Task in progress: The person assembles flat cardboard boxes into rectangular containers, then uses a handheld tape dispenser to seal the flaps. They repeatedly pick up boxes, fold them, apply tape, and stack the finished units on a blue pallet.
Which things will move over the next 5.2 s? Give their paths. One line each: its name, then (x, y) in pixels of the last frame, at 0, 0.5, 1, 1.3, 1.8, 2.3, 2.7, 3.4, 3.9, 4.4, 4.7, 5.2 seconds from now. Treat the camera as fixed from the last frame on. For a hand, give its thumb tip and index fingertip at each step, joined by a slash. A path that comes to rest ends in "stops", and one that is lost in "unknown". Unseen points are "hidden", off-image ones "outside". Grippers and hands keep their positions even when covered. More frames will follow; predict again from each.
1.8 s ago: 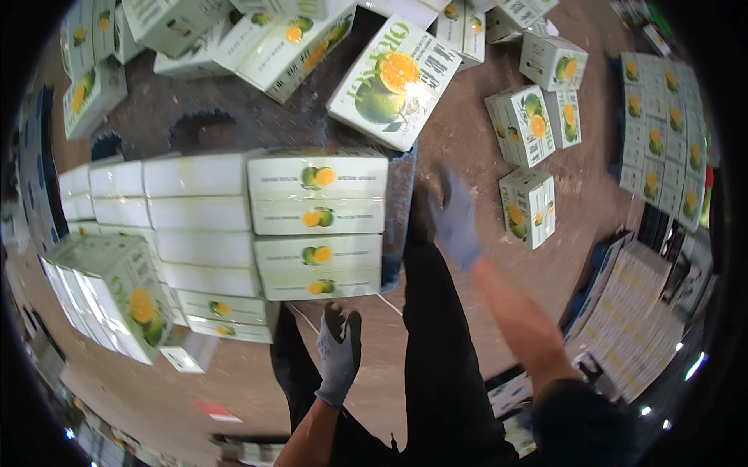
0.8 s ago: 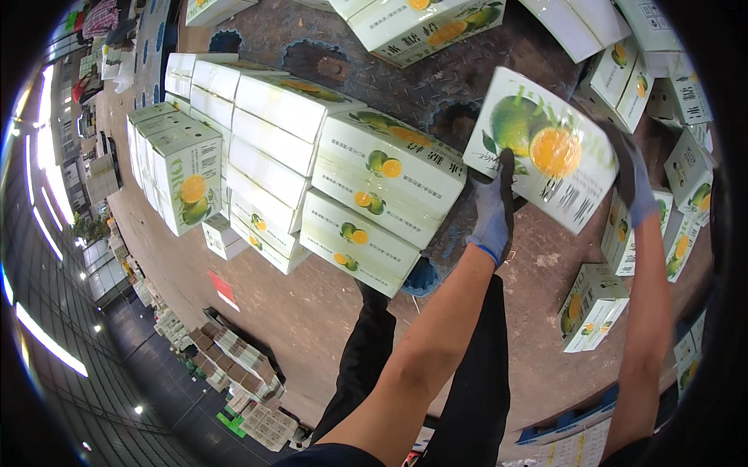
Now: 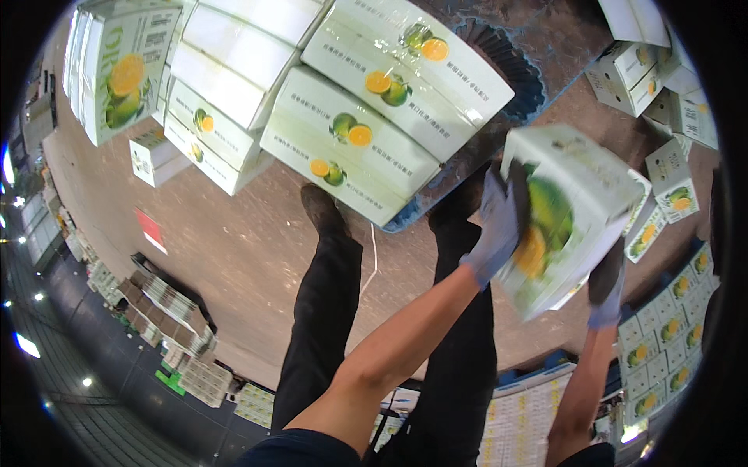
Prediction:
orange-print fruit carton: (567, 216) (312, 300) (327, 186) (329, 197) stops
left hand: (507, 170)/(499, 162) (304, 272)/(316, 260) (311, 180)/(324, 168) (296, 247)/(308, 238) (260, 240)/(272, 229) (187, 250)/(198, 241) (125, 194)/(135, 183) (133, 178)/(145, 172) (134, 174)/(145, 168) (101, 68)/(113, 61) (120, 32)/(141, 31) (116, 35)/(136, 32)
right hand: (613, 243)/(603, 226) (332, 340)/(350, 295) (307, 240)/(306, 201) (212, 226)/(205, 208) (252, 133)/(245, 115) (156, 159)/(153, 145) (120, 59)/(124, 40) (134, 42)/(141, 26) (132, 46)/(142, 31) outside outside outside

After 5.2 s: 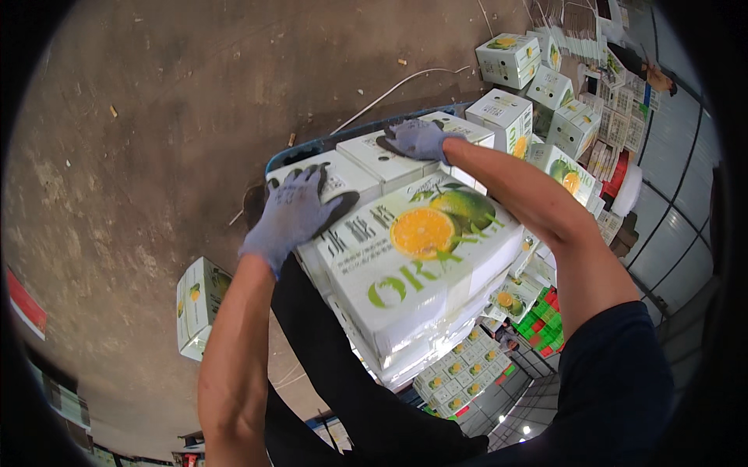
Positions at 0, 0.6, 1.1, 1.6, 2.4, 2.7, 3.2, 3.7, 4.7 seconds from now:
row of three white-topped cartons: (411, 269) (411, 269) (411, 269) (388, 305) (381, 289) (406, 323) stops
left hand: (352, 199)/(318, 167) (358, 201)/(325, 172) (401, 219)/(388, 176) (448, 260)/(438, 214) (382, 217)/(386, 155) (375, 387)/(372, 362) outside (366, 455)/(362, 452) (396, 364)/(390, 361)
right hand: (378, 141)/(391, 134) (381, 147)/(394, 141) (534, 276)/(533, 263) (416, 354)/(389, 344) (399, 343)/(383, 335) (360, 417)/(347, 415) (353, 433)/(343, 432) (342, 433)/(334, 431) (403, 365)/(398, 362)

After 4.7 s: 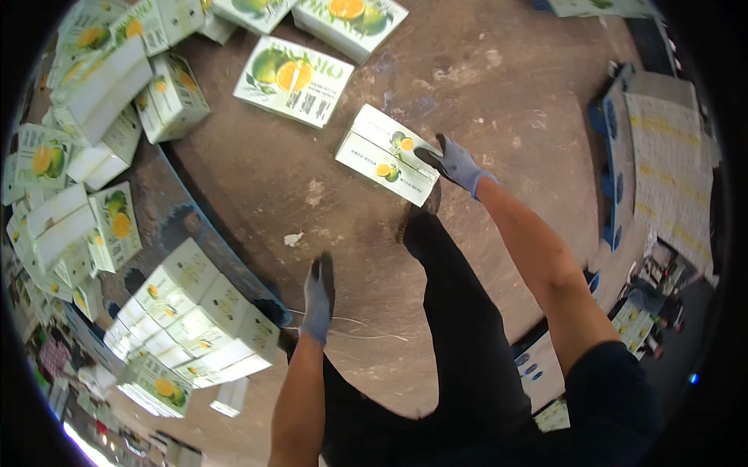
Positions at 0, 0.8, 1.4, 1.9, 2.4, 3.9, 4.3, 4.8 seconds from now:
orange-print fruit carton: (389, 154) (299, 195) (285, 201) (288, 226) (283, 219) (284, 197) (274, 200) (241, 388)
orange-print fruit carton: (293, 81) (293, 81) (279, 107) (253, 133) (297, 130) (339, 139) (340, 143) (305, 301)
orange-print fruit carton: (351, 23) (351, 23) (351, 23) (351, 23) (351, 23) (374, 82) (375, 85) (347, 206)
left hand: (314, 261)/(326, 254) (280, 202)/(289, 201) (263, 212)/(275, 212) (259, 235)/(270, 230) (256, 232)/(269, 231) (273, 215)/(271, 212) (263, 224)/(270, 210) (239, 402)/(235, 384)
right hand: (419, 154)/(438, 137) (312, 186)/(321, 172) (291, 105)/(297, 67) (243, 121)/(245, 89) (316, 45)/(335, 14) (398, 66)/(397, 65) (383, 63)/(384, 63) (387, 126)/(365, 142)

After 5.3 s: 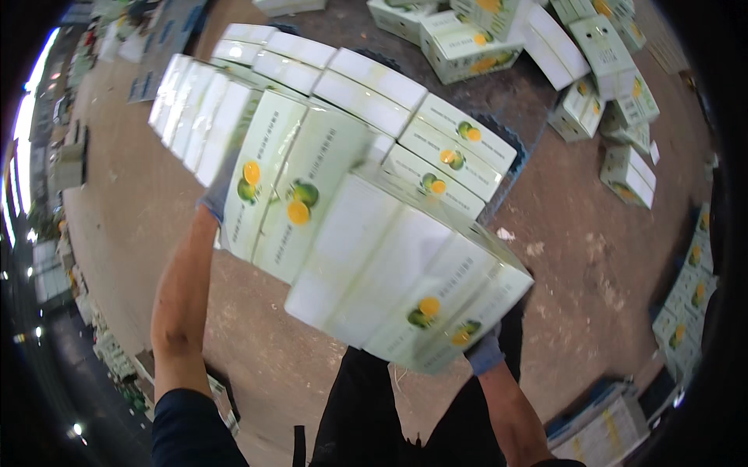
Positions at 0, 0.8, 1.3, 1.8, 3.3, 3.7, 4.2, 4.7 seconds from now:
orange-print fruit carton: (432, 260) (432, 260) (432, 260) (432, 260) (432, 260) (417, 265) (414, 267) (412, 272)
orange-print fruit carton: (290, 184) (252, 159) stops
orange-print fruit carton: (372, 257) (338, 237) (330, 178) (314, 187) (310, 203) stops
orange-print fruit carton: (456, 304) (403, 288) (372, 276) (387, 251) stops
orange-print fruit carton: (432, 184) (432, 184) (432, 184) (432, 184) (432, 184) (446, 223) stops
left hand: (261, 161)/(265, 141) (303, 285)/(313, 280) (316, 239)/(312, 230) (301, 233)/(314, 221) (373, 306)/(366, 299) (386, 267)/(382, 259) (382, 274)/(376, 266) (379, 276)/(375, 267)
right hand: (489, 303)/(468, 292) (482, 245)/(480, 239) (400, 242)/(415, 220) (338, 145)/(360, 134) (498, 203)/(499, 194) (465, 196)/(458, 202) (457, 219)/(473, 205) (463, 224)/(472, 204)

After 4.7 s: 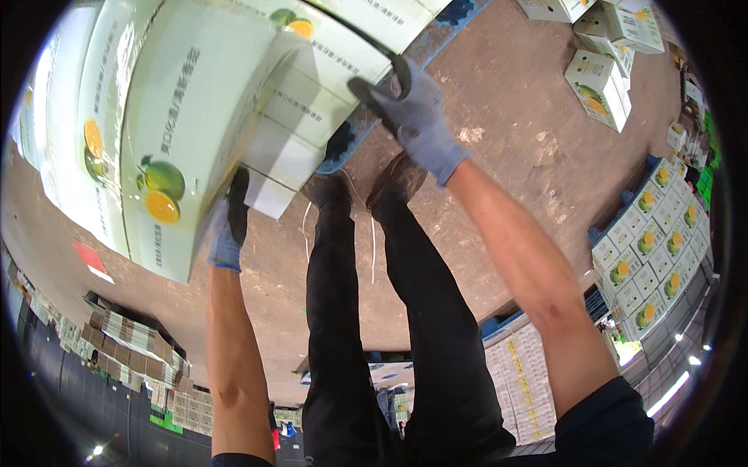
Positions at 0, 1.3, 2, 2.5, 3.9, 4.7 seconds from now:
orange-print fruit carton: (275, 169) (303, 197) (303, 197) (303, 197) (303, 197) hidden
orange-print fruit carton: (64, 117) (64, 117) (76, 89) (82, 83) stops
orange-print fruit carton: (169, 140) (168, 175) (174, 177) (172, 144) stops
orange-print fruit carton: (321, 76) (305, 37) stops
left hand: (237, 179)/(236, 165) (164, 246)/(167, 224) (86, 193)/(96, 175) (53, 222)/(55, 233) (596, 31)/(573, 21) (327, 249)/(326, 221)
right hand: (352, 84)/(371, 53) (198, 136)/(229, 38) (142, 4)/outside unknown

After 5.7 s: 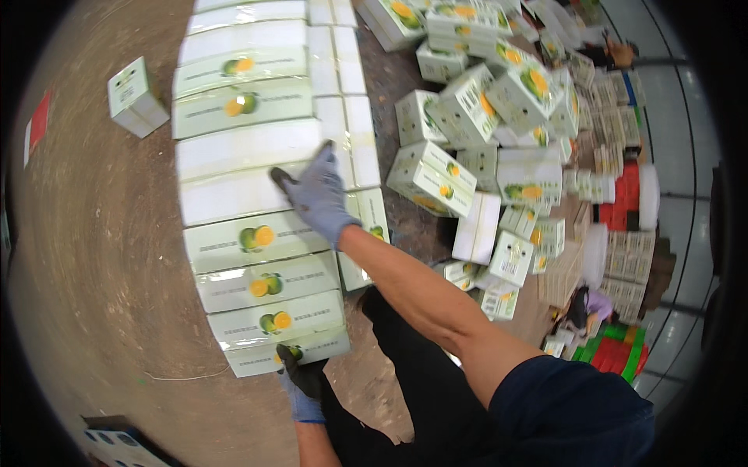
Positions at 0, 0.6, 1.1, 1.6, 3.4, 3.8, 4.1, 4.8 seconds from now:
orange-print fruit carton: (251, 172) (296, 95) stops
orange-print fruit carton: (282, 335) (301, 240) stops
orange-print fruit carton: (368, 233) (368, 233) (376, 229) (354, 247) (416, 256) (451, 251) stops
orange-print fruit carton: (476, 228) (476, 228) (476, 228) (476, 228) (476, 228) (469, 225) (463, 213) (432, 199)
left hand: (278, 351)/(290, 330) (340, 378)/(343, 373) (344, 311)/(337, 318) (347, 283)/(350, 275) (405, 286)/(400, 288) (463, 216)/(452, 203) (452, 190)/(433, 171) (407, 182)/(400, 187)
right hand: (272, 173)/(334, 142) (430, 253)/(427, 247) (380, 214)/(378, 201) (352, 200)/(356, 197) (428, 258)/(442, 246) (474, 208)/(485, 217) (462, 226)/(469, 217) (417, 210)/(416, 202)

